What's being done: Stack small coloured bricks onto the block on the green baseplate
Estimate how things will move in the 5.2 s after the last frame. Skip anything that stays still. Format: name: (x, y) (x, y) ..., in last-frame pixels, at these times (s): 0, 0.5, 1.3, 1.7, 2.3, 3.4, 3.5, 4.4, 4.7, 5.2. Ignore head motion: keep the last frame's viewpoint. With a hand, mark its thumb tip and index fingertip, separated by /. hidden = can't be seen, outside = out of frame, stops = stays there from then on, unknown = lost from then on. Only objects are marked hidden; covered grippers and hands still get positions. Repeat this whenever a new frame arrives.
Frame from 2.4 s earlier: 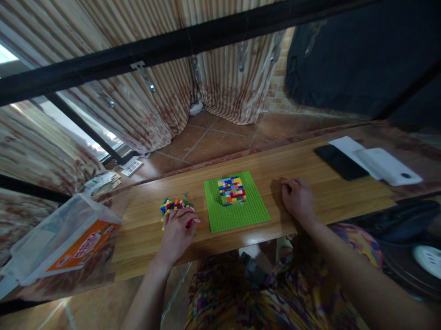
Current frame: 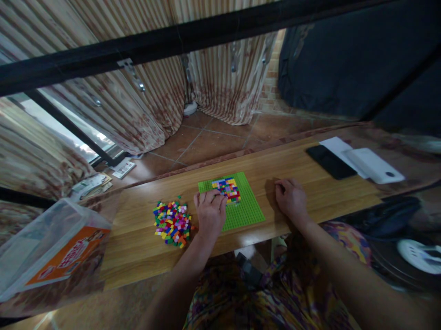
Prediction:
small yellow brick: hidden hidden hidden hidden hidden hidden hidden (194, 213) (209, 204) (223, 197)
left hand: (225, 198)/(226, 199) (224, 198)/(226, 199) (223, 201)/(230, 198) (224, 199)/(227, 199) (224, 196)/(227, 197) (210, 206)/(211, 196) (199, 207)/(202, 200) (192, 215)/(195, 213) (208, 205)/(209, 205) (220, 198)/(223, 199)

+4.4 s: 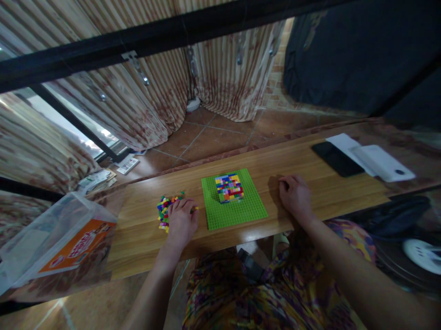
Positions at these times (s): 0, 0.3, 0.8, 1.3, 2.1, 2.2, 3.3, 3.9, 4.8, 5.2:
small yellow brick: (197, 208) (212, 199) (225, 193) hidden hidden hidden hidden hidden hidden hidden
left hand: (195, 210)/(198, 208) (211, 201)/(212, 200) (223, 194)/(226, 195) (225, 194)/(227, 195) (219, 199)/(223, 190) (212, 200)/(217, 191) (219, 205)/(223, 196) (219, 204)/(225, 194) (193, 219)/(198, 220) (194, 223)/(198, 222)

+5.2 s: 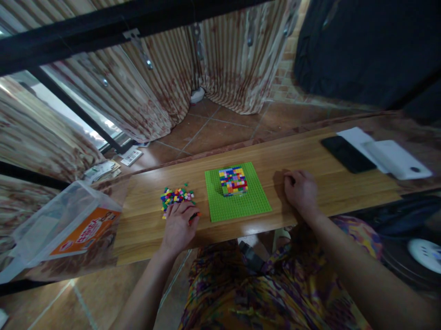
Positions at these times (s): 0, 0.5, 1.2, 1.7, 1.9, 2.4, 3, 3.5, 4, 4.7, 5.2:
small red brick: (198, 214) (212, 194) (226, 184) (226, 185) (226, 185) hidden hidden hidden hidden hidden hidden
left hand: (197, 215)/(200, 214) (211, 195)/(214, 196) (225, 187)/(226, 186) (224, 188)/(226, 189) (225, 187)/(226, 187) (222, 188)/(226, 190) (222, 187)/(225, 190) (222, 187)/(225, 192) (222, 188)/(226, 190) (191, 206)/(195, 204) (191, 204)/(194, 201)

